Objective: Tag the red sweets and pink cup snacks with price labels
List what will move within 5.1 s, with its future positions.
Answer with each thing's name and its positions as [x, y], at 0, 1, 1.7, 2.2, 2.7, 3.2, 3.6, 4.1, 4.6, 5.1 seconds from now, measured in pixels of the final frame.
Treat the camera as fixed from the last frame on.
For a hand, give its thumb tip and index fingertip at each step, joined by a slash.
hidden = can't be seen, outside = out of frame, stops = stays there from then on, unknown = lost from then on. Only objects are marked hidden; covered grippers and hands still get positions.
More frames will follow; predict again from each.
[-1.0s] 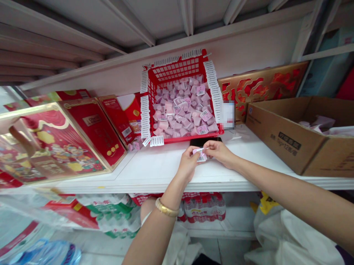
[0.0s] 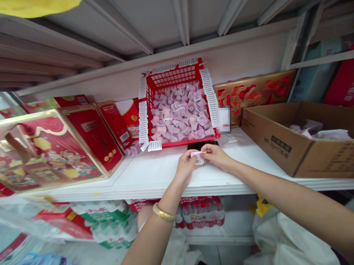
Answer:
pink cup snack: hidden hidden hidden hidden [150, 145] [151, 157] [151, 157] [173, 155] [190, 153] [191, 154]
white price label: hidden hidden hidden hidden hidden [160, 146] [161, 143] [184, 136] [194, 145] [191, 148]
left hand: [200, 156]/[198, 153] [267, 121]/[269, 109] [173, 130]/[176, 124] [177, 132]/[179, 123] [151, 142]/[152, 140] [151, 156]/[151, 152] [153, 156]/[151, 152] [178, 153]/[174, 149] [196, 153]/[191, 148] [194, 150]/[192, 149]
right hand: [199, 156]/[202, 154] [298, 108]/[299, 102] [188, 120]/[184, 120] [184, 119]/[182, 120] [168, 137]/[164, 139] [161, 142]/[160, 145] [162, 139]/[162, 141] [186, 132]/[190, 134] [202, 143]/[201, 142] [198, 148]/[198, 147]

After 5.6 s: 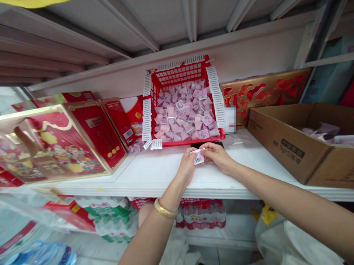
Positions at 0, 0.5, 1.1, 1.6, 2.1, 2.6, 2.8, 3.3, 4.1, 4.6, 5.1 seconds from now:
pink cup snack: [198, 157] [200, 158] [200, 158] [200, 157] [218, 141] [323, 124] hidden hidden hidden hidden hidden
white price label: [197, 151] [200, 152] [200, 152] [201, 152] [223, 137] hidden hidden hidden hidden hidden hidden
pink cup snack: hidden hidden hidden hidden hidden hidden hidden hidden [181, 128] [156, 157] [157, 162]
left hand: [199, 154]/[197, 151] [201, 154]/[199, 153] [202, 156]/[199, 153] [203, 154]/[200, 151] [221, 140]/[216, 135] [313, 120]/[312, 102] [274, 131]/[282, 118] [177, 130]/[181, 123] [177, 133]/[180, 132] [162, 158]/[155, 152] [159, 161]/[155, 154]
right hand: [200, 152]/[200, 150] [202, 154]/[203, 152] [203, 155]/[203, 153] [203, 154]/[202, 152] [221, 140]/[225, 139] [328, 109]/[340, 99] [303, 115]/[305, 106] [192, 130]/[187, 128] [186, 128]/[183, 124] [164, 141]/[162, 142] [163, 142]/[162, 144]

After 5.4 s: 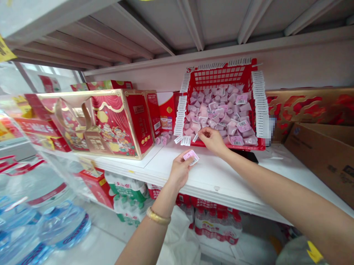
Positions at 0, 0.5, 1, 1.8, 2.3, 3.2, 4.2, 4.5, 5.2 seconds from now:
pink cup snack: [191, 157] [218, 153] [225, 157] [228, 163] [228, 163] [228, 163] [337, 142] outside hidden
white price label: [196, 137] [221, 149] [226, 154] [226, 157] [227, 157] [228, 157] [343, 135] outside hidden
left hand: [196, 157]/[192, 151] [222, 156]/[220, 148] [230, 161]/[228, 152] [233, 160]/[231, 158] [231, 160]/[230, 158] [231, 160]/[230, 158] [329, 143]/[322, 134] outside [284, 144]/[295, 138]
right hand: [198, 135]/[198, 137] [224, 148]/[225, 150] [231, 158]/[231, 158] [232, 160]/[233, 155] [232, 162]/[234, 161] [233, 162]/[234, 160] outside outside [350, 145]/[341, 147]

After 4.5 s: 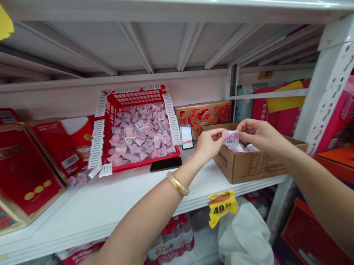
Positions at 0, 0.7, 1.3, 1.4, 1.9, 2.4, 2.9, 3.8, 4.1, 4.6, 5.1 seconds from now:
pink cup snack: hidden hidden hidden hidden [140, 156] [113, 187] [107, 190] [115, 191] [116, 192] [118, 191] [119, 191]
white price label: hidden hidden hidden hidden hidden hidden [110, 171] [114, 185] [117, 185] [120, 185] [121, 184]
left hand: [226, 138]/[229, 133] [184, 153]/[189, 146] [131, 174]/[136, 166] [131, 175]/[137, 166] [132, 172]/[132, 164] [118, 186]/[117, 182] [111, 188]/[109, 186] [117, 187]/[118, 183] [119, 188]/[120, 184] [119, 188]/[122, 184] [120, 188]/[123, 184]
right hand: [231, 135]/[238, 134] [200, 147]/[199, 149] [150, 158]/[147, 159] [150, 159]/[148, 160] [145, 153]/[144, 153] [114, 169]/[112, 172] [112, 169]/[110, 171] [120, 182]/[125, 180] [115, 188]/[122, 182] [118, 188]/[124, 183] [121, 188]/[125, 184]

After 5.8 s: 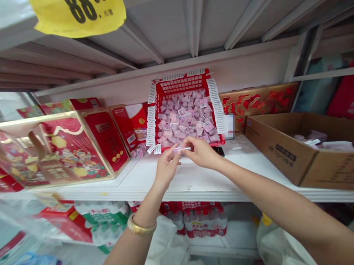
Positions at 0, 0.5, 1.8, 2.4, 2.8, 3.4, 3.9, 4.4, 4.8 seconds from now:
pink cup snack: [179, 151] [302, 124] hidden hidden hidden hidden hidden hidden hidden
white price label: [183, 149] [312, 118] hidden hidden hidden hidden hidden hidden hidden
pink cup snack: hidden hidden hidden [206, 140] [209, 143] [209, 144] [210, 146] [211, 148] [212, 150]
white price label: hidden hidden hidden [222, 131] [225, 135] [224, 134] [213, 140] [211, 143] [214, 144]
left hand: [184, 152]/[181, 145] [296, 133]/[299, 120] [184, 128]/[182, 125] [211, 139]/[208, 137] [214, 143]/[211, 139] [213, 145]/[210, 139] [214, 146]/[211, 140] [213, 146]/[213, 144] [213, 147]/[214, 144]

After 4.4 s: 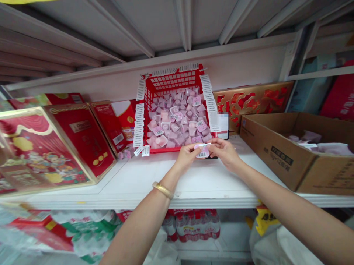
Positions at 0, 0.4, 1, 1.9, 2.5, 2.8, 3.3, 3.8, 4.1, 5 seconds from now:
pink cup snack: [202, 151] [204, 153] [203, 154] [204, 155] [272, 135] [313, 137] hidden hidden hidden hidden
white price label: [203, 145] [205, 146] [205, 148] [205, 149] [280, 128] hidden hidden hidden hidden hidden
left hand: [205, 148]/[205, 145] [205, 149]/[207, 146] [206, 150]/[207, 149] [207, 151]/[208, 150] [269, 136]/[264, 126] [303, 135]/[296, 118] [191, 137]/[196, 129] [161, 144]/[164, 142] [164, 139]/[166, 133] [208, 148]/[206, 140]
right hand: [206, 147]/[208, 144] [204, 149]/[208, 148] [206, 151]/[207, 150] [206, 151]/[207, 150] [275, 131]/[277, 131] [320, 121]/[323, 112] [223, 137]/[218, 129] [183, 146]/[180, 147] [185, 146]/[182, 145] [205, 149]/[201, 138]

